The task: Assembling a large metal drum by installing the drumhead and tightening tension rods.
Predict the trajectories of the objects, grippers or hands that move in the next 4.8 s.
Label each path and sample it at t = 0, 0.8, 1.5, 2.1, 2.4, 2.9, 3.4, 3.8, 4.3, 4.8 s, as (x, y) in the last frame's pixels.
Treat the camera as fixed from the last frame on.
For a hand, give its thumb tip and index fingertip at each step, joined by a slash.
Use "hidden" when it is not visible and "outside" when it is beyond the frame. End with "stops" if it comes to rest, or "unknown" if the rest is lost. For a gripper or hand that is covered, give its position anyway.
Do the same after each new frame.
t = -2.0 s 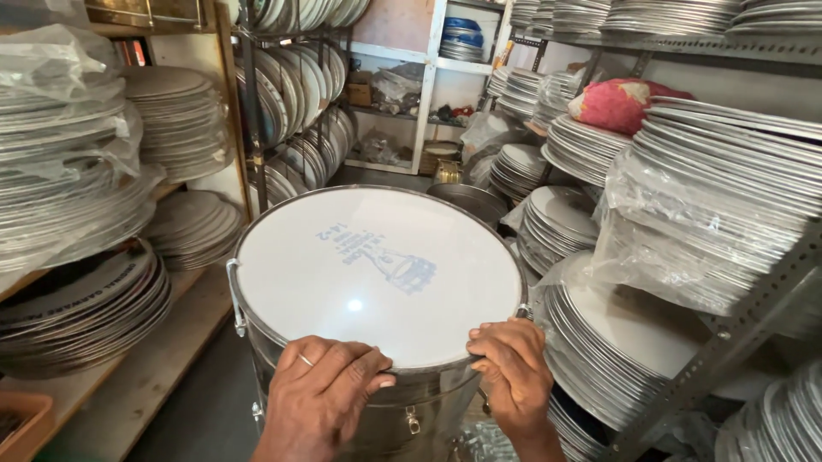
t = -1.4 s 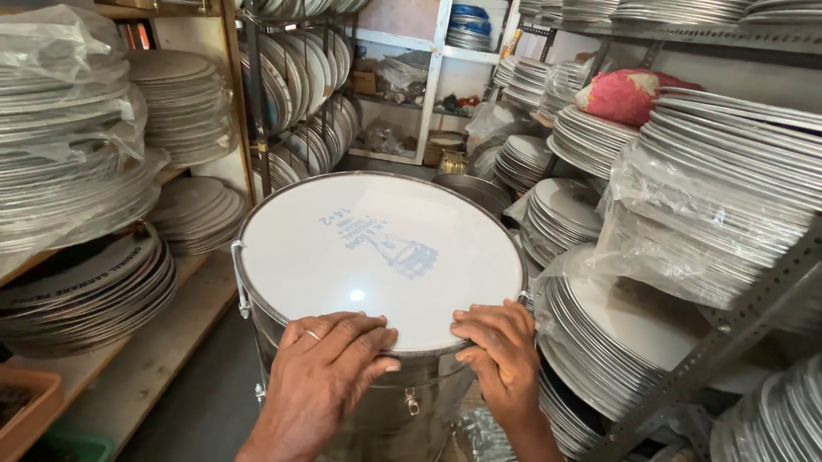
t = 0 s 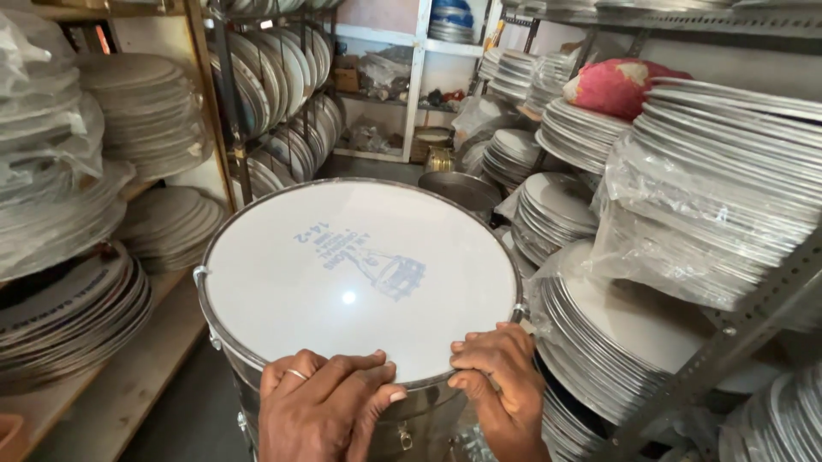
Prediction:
large steel drum with white drumhead: (360, 314) (366, 348) (398, 325) (391, 324) (375, 328) (374, 326) (369, 340) (360, 346) (357, 352) (356, 354)
hooked metal tension rod: hidden hidden hidden hidden hidden outside outside outside outside (420, 449)
left hand: (398, 393)/(386, 371) (402, 395)/(392, 378) (399, 396)/(387, 376) (406, 397)/(392, 374) (406, 398)/(391, 380) (406, 399)/(390, 377) (415, 396)/(398, 373) (415, 401)/(396, 375) stops
right hand: (453, 369)/(457, 363) (477, 390)/(477, 366) outside outside outside (528, 456)/(524, 453) outside outside outside outside/(430, 452)

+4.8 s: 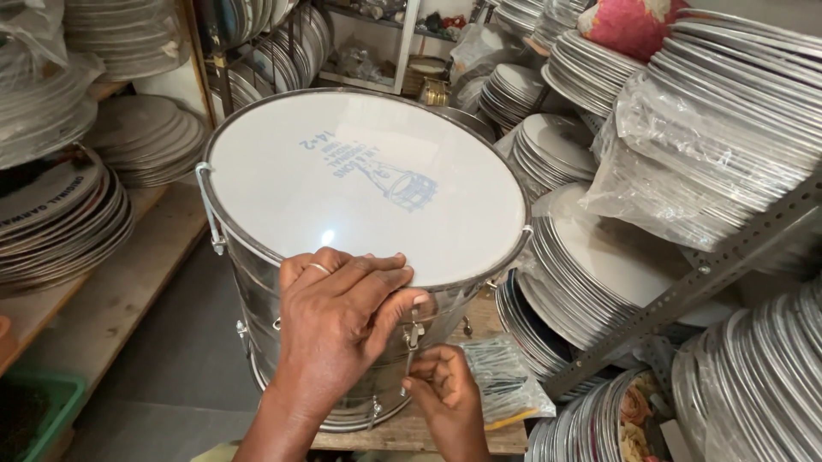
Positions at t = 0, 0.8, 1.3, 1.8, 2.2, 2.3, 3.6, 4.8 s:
large steel drum with white drumhead: (365, 246) (363, 253) (357, 261) (357, 261) (350, 258) (351, 259) (380, 265) (385, 252)
hooked metal tension rod: (411, 353) (420, 338) (427, 339) (422, 330) (417, 326) (417, 327) (424, 335) (427, 331)
left hand: (425, 298)/(404, 273) (424, 302)/(405, 276) (421, 308)/(402, 281) (418, 307)/(401, 280) (413, 309)/(401, 277) (410, 308)/(404, 276) (454, 308)/(438, 294) (454, 304)/(442, 287)
right hand: (407, 378)/(420, 357) (429, 325)/(438, 317) (451, 327)/(434, 313) (436, 302)/(446, 291) (429, 292)/(442, 296) (424, 295)/(439, 295) (419, 354)/(443, 347) (407, 359)/(433, 344)

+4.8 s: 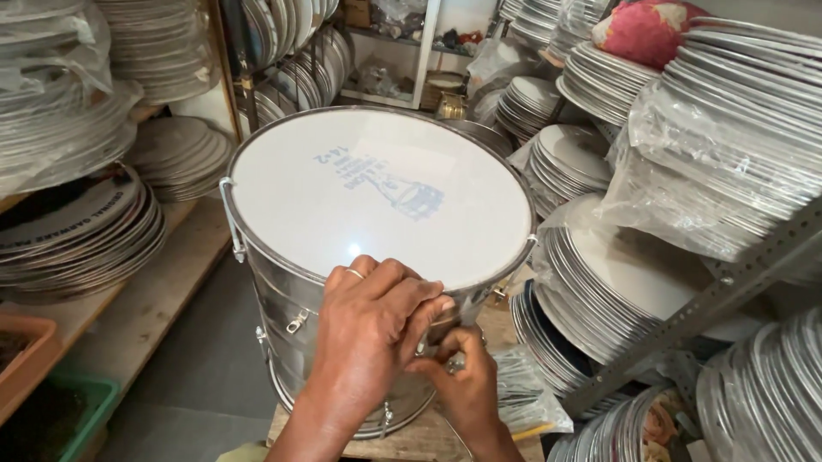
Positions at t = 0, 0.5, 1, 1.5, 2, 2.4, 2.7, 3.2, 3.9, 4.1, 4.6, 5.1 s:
large steel drum with white drumhead: (379, 259) (372, 259) (369, 262) (368, 262) (367, 263) (367, 263) (378, 265) (386, 257) (389, 258) (387, 260) (382, 279) (382, 279)
hooked metal tension rod: (424, 336) (420, 338) (420, 341) (420, 345) (419, 346) (419, 345) (431, 336) (438, 330) (441, 328) (439, 329) (431, 325) (431, 325)
hooked metal tension rod: hidden hidden hidden hidden hidden hidden hidden hidden hidden (573, 372) (534, 408) (395, 451)
left hand: (444, 308)/(432, 292) (443, 309)/(430, 292) (441, 311)/(429, 294) (439, 315)/(432, 291) (439, 318)/(430, 293) (438, 315)/(432, 291) (447, 315)/(437, 289) (446, 313)/(436, 287) (447, 315)/(439, 289) (444, 315)/(435, 291) (429, 433)/(438, 395) outside/(413, 458)
right hand: (408, 365)/(434, 351) (410, 363)/(423, 357) (415, 362)/(423, 356) (410, 365)/(421, 358) (407, 371)/(419, 359) (413, 363)/(427, 367) (473, 362)/(465, 360) (519, 402)/(512, 396) (534, 391)/(529, 384) (565, 372)/(565, 368) (571, 393)/(566, 382) outside/(410, 449)

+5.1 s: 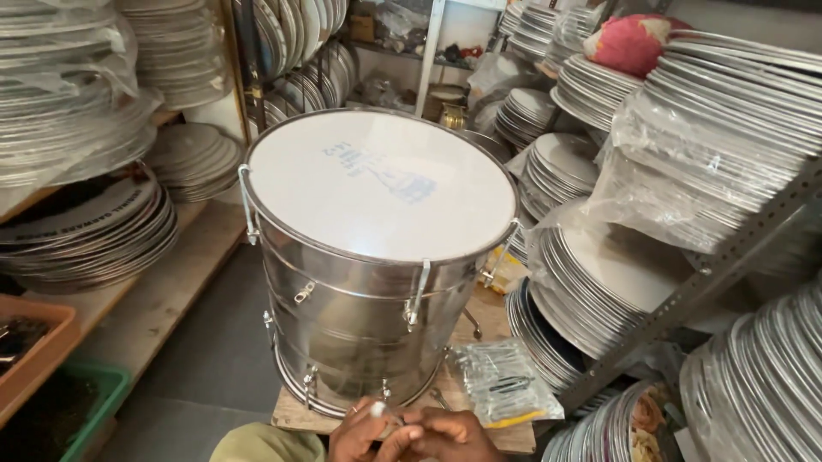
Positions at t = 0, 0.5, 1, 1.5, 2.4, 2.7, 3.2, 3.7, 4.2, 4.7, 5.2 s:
hooked metal tension rod: (392, 416) (387, 382) (386, 392) (389, 405) (362, 407) (360, 402) (369, 394) (380, 385) (361, 397) (363, 386) (366, 371)
left hand: (414, 426)/(408, 418) (404, 418)/(394, 402) (403, 421)/(400, 384) (402, 428)/(398, 414) (394, 419)/(382, 398) (388, 410)/(376, 398) (395, 411)/(385, 404) (411, 419)/(413, 388) (403, 412)/(390, 402) (397, 410)/(391, 399) (393, 405)/(395, 381)
right hand: (418, 433)/(406, 418) (410, 446)/(401, 437) (409, 446)/(407, 442) (411, 443)/(403, 440) (398, 448)/(407, 431) (398, 435)/(405, 415) (402, 438)/(415, 426) (420, 431)/(400, 418) (405, 436)/(403, 413) (402, 435)/(404, 417) (408, 416)/(393, 422)

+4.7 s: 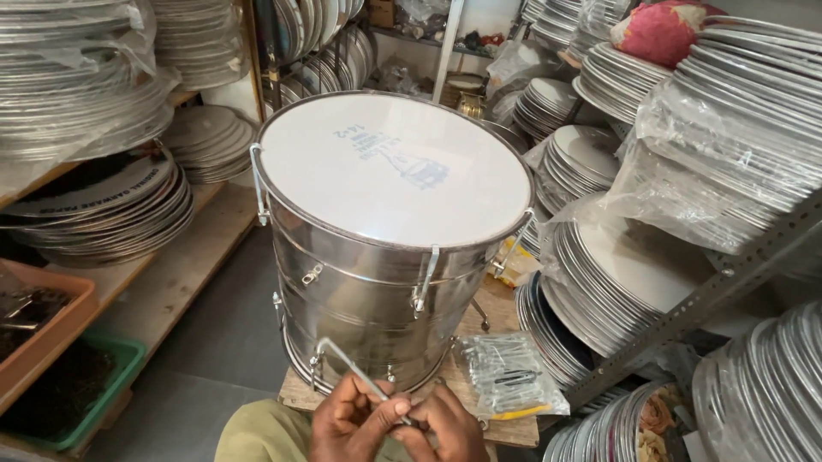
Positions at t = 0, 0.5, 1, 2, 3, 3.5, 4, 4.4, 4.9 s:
large steel drum with white drumhead: (388, 239) (388, 239) (388, 239) (388, 239) (374, 227) (318, 231) (358, 233) (380, 222) (374, 233)
hooked metal tension rod: (363, 377) (367, 362) (288, 349) (538, 335) (441, 331) (439, 344) (438, 356) (540, 219) (524, 201)
left hand: (397, 403)/(391, 391) (393, 398)/(396, 373) (340, 365)/(325, 369) (360, 363)/(321, 328) (269, 278)/(251, 250) (184, 294)/(197, 269) (193, 282)/(208, 252) (208, 231)/(234, 207) (237, 203)/(230, 183)
right hand: (402, 427)/(404, 410) (409, 409)/(393, 414) (424, 417)/(429, 412) (524, 310)/(520, 312) (422, 333)/(434, 303) unknown

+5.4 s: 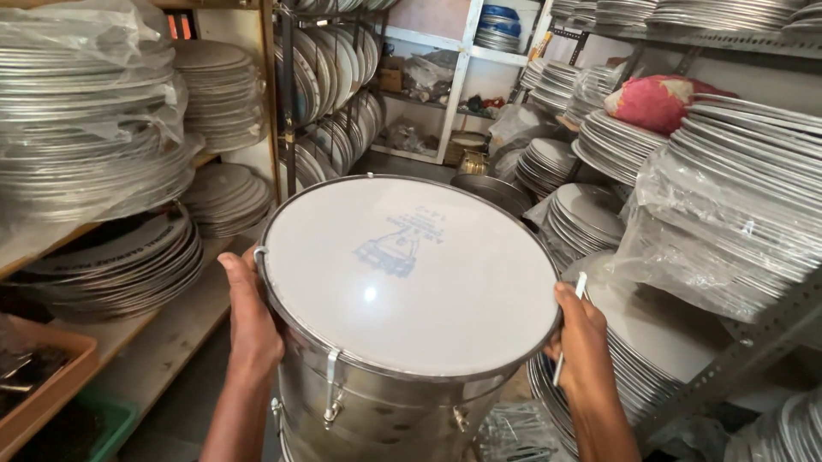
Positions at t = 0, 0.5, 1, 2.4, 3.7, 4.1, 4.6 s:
large steel drum with white drumhead: (405, 321) (408, 316) (410, 321) (422, 322) stops
hooked metal tension rod: (262, 267) (262, 267) (262, 267) (237, 268) (236, 263) (236, 265) (230, 265)
hooked metal tension rod: (569, 329) (572, 354) (580, 358) (282, 216) stops
left hand: (222, 262)/(272, 237) (240, 221)/(286, 222) (248, 229)/(277, 207) (287, 313)/(293, 296) (285, 311)/(287, 297) stops
right hand: (561, 287)/(551, 306) (561, 304)/(548, 322) (564, 313)/(551, 312) (276, 236)/(275, 235) (286, 234)/(277, 235) stops

